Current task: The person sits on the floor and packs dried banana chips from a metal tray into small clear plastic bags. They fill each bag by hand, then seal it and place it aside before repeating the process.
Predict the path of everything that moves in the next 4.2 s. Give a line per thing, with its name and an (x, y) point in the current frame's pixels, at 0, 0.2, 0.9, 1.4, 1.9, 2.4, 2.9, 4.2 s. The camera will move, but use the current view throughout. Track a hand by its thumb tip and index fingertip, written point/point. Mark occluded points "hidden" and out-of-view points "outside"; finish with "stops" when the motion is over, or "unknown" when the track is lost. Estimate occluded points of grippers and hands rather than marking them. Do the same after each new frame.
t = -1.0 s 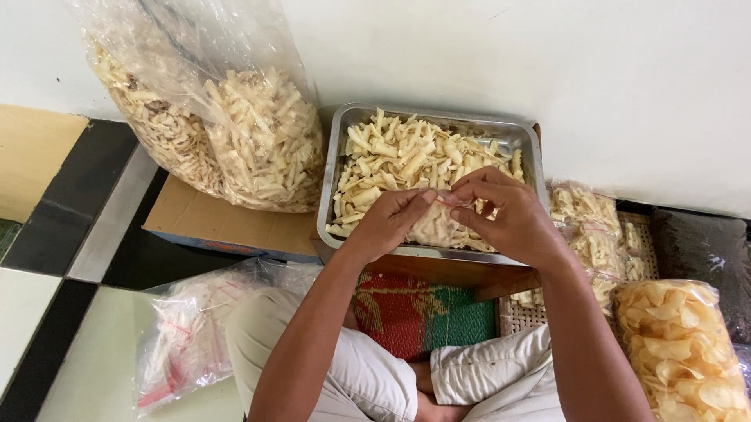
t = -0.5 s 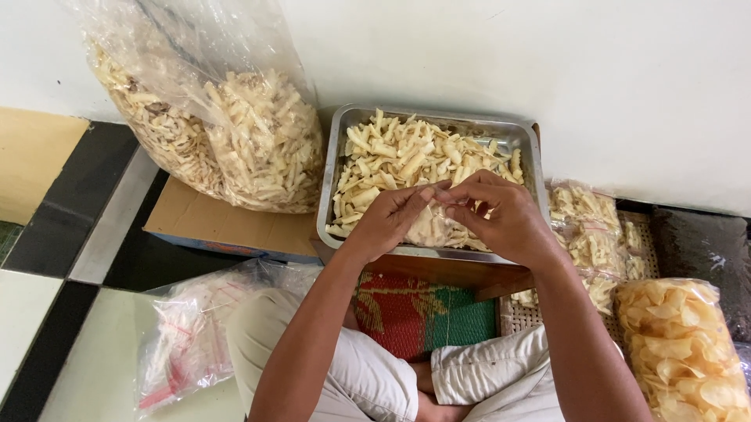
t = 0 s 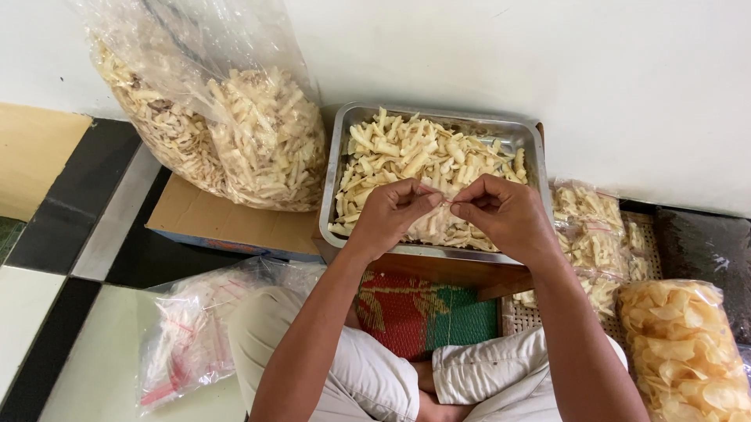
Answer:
right hand: (452, 208)/(458, 202) (451, 209)/(458, 203) (452, 207)/(453, 209) (445, 203)/(446, 211) (444, 204)/(448, 210) (441, 202)/(442, 208) (444, 202)/(442, 207) (458, 194)/(459, 209)

